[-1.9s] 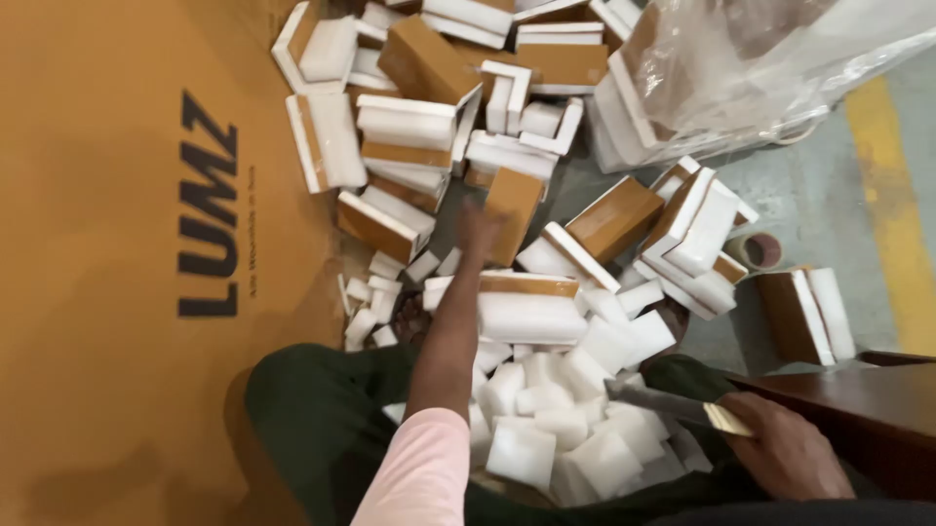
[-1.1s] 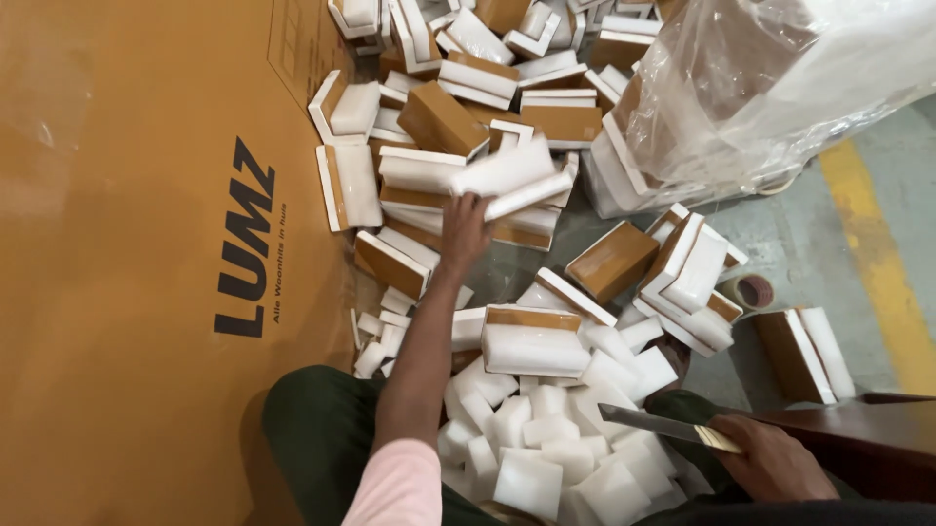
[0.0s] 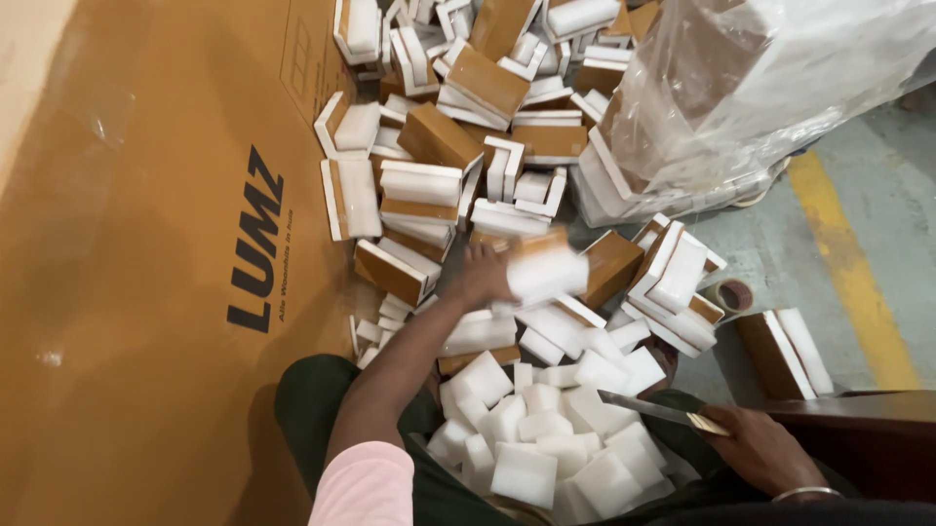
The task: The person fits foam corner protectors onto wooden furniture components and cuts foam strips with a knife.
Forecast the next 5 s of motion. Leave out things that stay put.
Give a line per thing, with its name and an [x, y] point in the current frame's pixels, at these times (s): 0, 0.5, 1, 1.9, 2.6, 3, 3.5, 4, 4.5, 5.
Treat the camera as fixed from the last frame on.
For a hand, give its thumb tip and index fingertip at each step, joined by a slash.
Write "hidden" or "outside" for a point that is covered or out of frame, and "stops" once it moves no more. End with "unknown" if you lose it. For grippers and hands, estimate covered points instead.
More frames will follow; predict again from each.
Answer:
knife with tape-wrapped handle: [682, 418] [669, 425] [664, 437] [666, 429] stops
foam and cardboard corner protector: [544, 270] [482, 96] [503, 132] stops
left hand: [518, 306]/[513, 235] [476, 232]/[488, 163] [426, 287]/[432, 256] [434, 297]/[431, 272] stops
right hand: [713, 438]/[703, 414] [697, 447]/[692, 431] [691, 455]/[687, 447] [696, 447]/[693, 427] [695, 451]/[691, 432] [700, 456]/[695, 436] [700, 459]/[695, 443] [699, 453]/[691, 435] stops

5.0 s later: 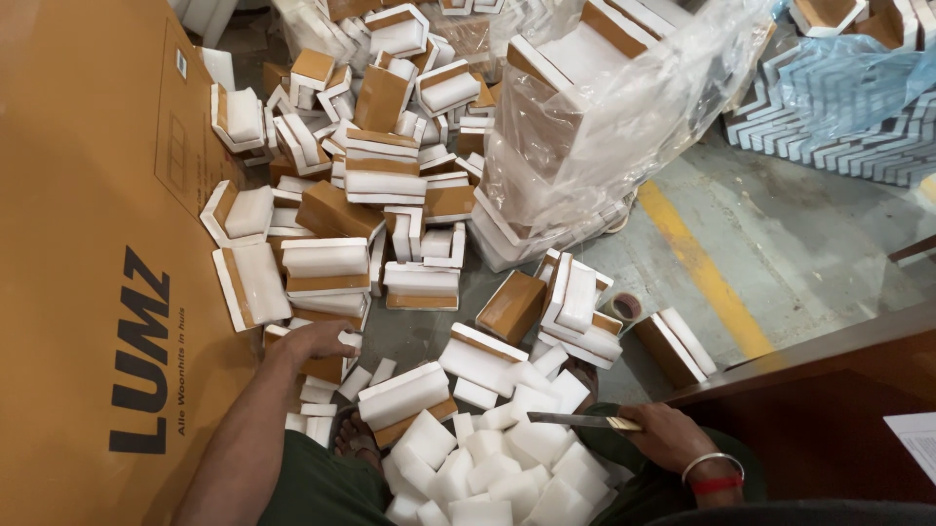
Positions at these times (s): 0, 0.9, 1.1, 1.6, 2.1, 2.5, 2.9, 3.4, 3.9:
knife with tape-wrapped handle: [603, 422] [603, 422] [603, 420] [622, 411] [634, 283] [526, 382] [535, 320] [508, 307] [510, 305]
left hand: [356, 356]/[352, 331] [358, 354]/[353, 328] [358, 353]/[352, 327] [359, 353]/[354, 327] [459, 272]/[415, 204] [434, 351]/[428, 321] [488, 355]/[475, 320] [527, 320]/[539, 317] [526, 316]/[541, 320]
right hand: [629, 437]/[621, 418] [631, 436]/[624, 419] [631, 436]/[625, 418] [622, 418]/[627, 416] [622, 284]/[625, 286] [524, 399]/[545, 381] [521, 351]/[537, 340] [515, 348]/[525, 309] [512, 351]/[513, 316]

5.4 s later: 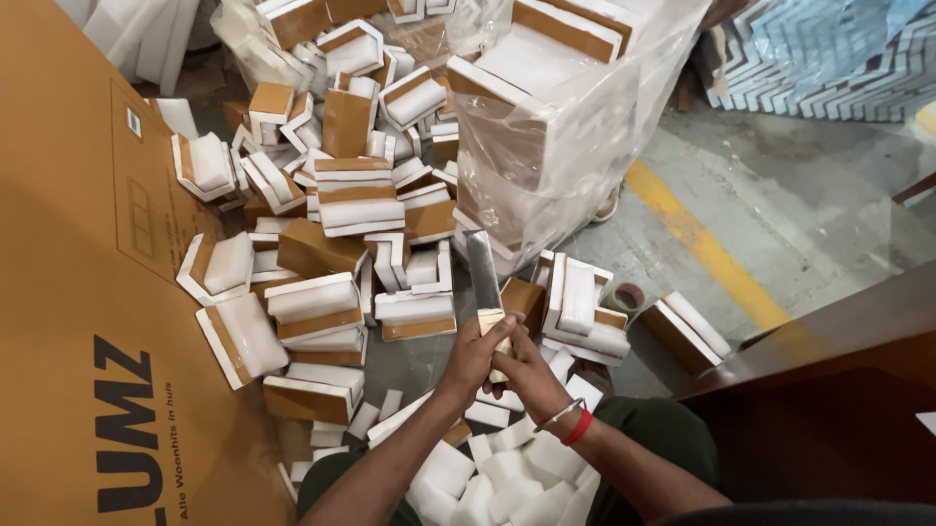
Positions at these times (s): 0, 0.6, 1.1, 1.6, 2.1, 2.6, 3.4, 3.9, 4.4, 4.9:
knife with tape-wrapped handle: [488, 304] [487, 310] [559, 303] [488, 332] [558, 362] [557, 292] [532, 367] stops
left hand: [508, 318]/[520, 322] [502, 317]/[501, 316] [472, 306]/[446, 289] [482, 330]/[475, 314] [503, 406]/[506, 376] [500, 420]/[502, 382] [496, 419]/[496, 385] stops
right hand: [490, 352]/[485, 328] [487, 352]/[481, 328] [555, 309]/[550, 312] [502, 343]/[495, 326] [583, 364]/[576, 356] [569, 305]/[572, 295] [555, 368]/[544, 352] [554, 368]/[541, 352] stops

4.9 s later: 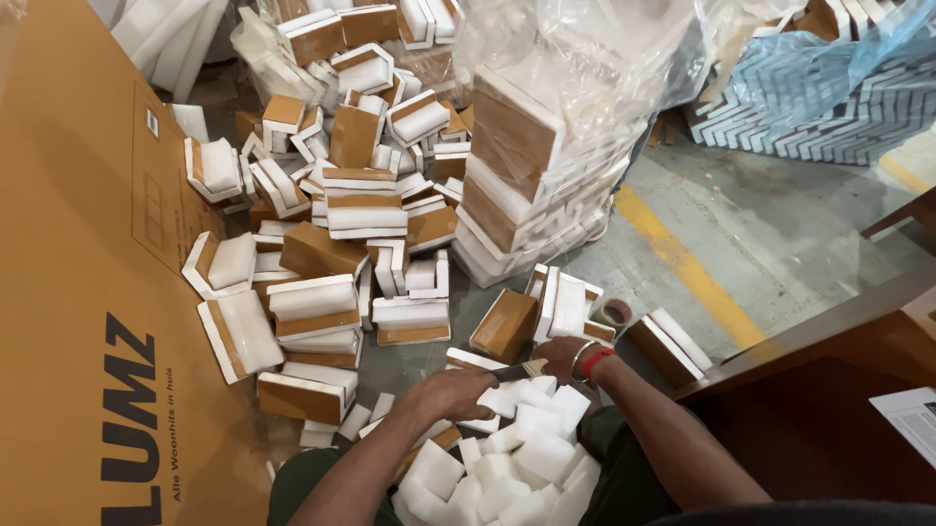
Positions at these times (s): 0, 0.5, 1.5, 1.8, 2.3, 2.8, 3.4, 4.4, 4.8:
knife with tape-wrapped handle: [524, 370] [526, 368] [528, 367] [527, 364] [535, 369] [548, 445] [617, 362] [607, 340] [598, 333]
foam and cardboard corner protector: [415, 435] [415, 435] [415, 435] [415, 435] [415, 435] [415, 435] [415, 435] [401, 397] [364, 336]
left hand: [490, 419]/[491, 386] [492, 417]/[493, 383] [493, 415]/[494, 382] [493, 414]/[494, 380] [491, 413]/[495, 379] [476, 405]/[474, 376] [401, 417]/[394, 408] [446, 390]/[411, 357] [383, 338]/[358, 297]
right hand: [545, 371]/[534, 360] [547, 371]/[540, 361] [549, 368]/[539, 356] [550, 366]/[540, 355] [560, 372]/[551, 361] [574, 438]/[564, 439] [630, 365]/[618, 350] [631, 344]/[629, 332] [627, 340]/[623, 332]

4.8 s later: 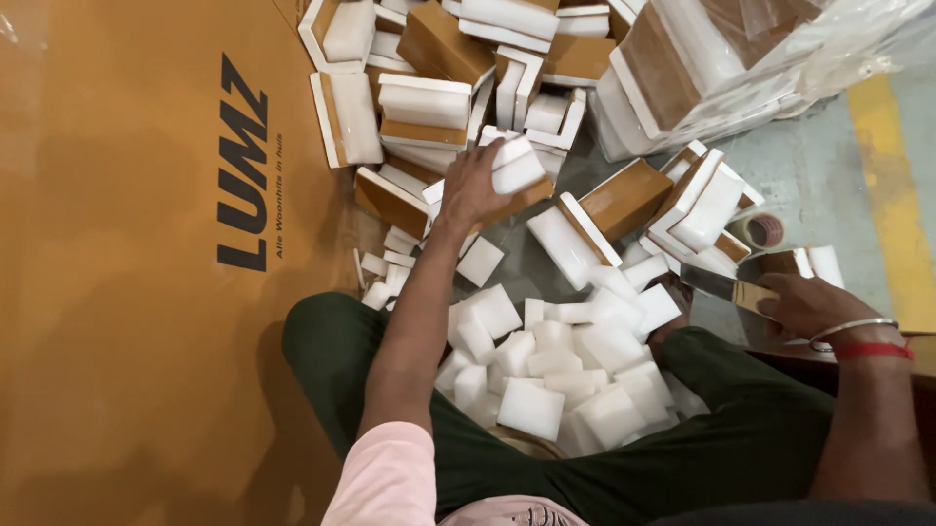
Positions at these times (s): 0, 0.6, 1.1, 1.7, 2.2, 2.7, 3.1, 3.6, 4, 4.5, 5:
knife with tape-wrapped handle: [734, 291] [728, 288] [718, 298] [740, 336] [617, 387] [622, 374] [651, 352] [775, 256] [666, 289] [671, 297] [678, 232]
foam and cardboard corner protector: [497, 183] [515, 206] [549, 299] [550, 295] [581, 238] [770, 287] [807, 321] stops
foam and cardboard corner protector: [424, 110] [424, 110] [424, 110] [424, 110] [424, 110] [424, 110] [424, 110] [424, 110] [424, 110] [416, 132] [529, 168]
left hand: [508, 193]/[500, 138] [534, 219]/[526, 161] [570, 280]/[554, 247] [573, 291]/[572, 238] [595, 229]/[554, 172] [740, 251]/[702, 195] [491, 212]/[473, 200] [455, 216]/[436, 204] [440, 178]/[426, 151] [441, 130]/[439, 95] [518, 192]/[547, 125]
right hand: [767, 313]/[765, 302] [758, 302]/[760, 298] [747, 314]/[741, 295] [767, 353]/[762, 342] [653, 389]/[643, 392] [654, 381]/[647, 381] [679, 362]/[680, 363] [769, 288]/[749, 276] [706, 316]/[700, 294] [703, 308]/[705, 295] [695, 265]/[692, 251]

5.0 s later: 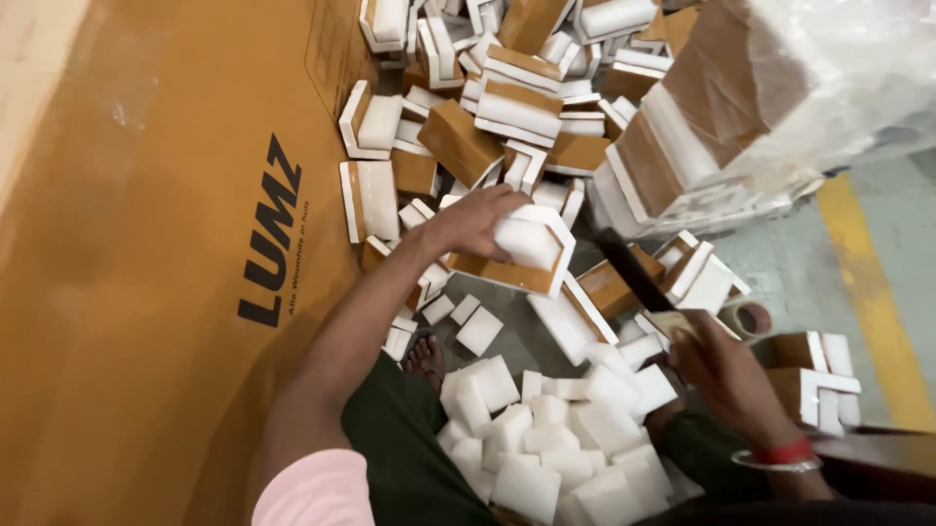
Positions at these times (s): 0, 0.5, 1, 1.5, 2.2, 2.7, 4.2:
knife with tape-wrapped handle: [658, 307] [628, 327] [637, 331] [639, 343] [659, 339] [614, 347] [653, 318]
foam and cardboard corner protector: [515, 245] [534, 297] [544, 302] [536, 302] [525, 257] [527, 190] [545, 209]
left hand: [505, 268]/[530, 207] [519, 309]/[553, 246] [526, 317]/[564, 258] [518, 313]/[552, 254] [502, 280]/[514, 201] [496, 177]/[470, 175] [523, 188]/[481, 149]
right hand: [677, 339]/[672, 325] [647, 360]/[654, 351] [657, 365]/[665, 361] [656, 375]/[672, 373] [676, 364]/[676, 339] [611, 370]/[601, 363] [676, 338]/[670, 312]

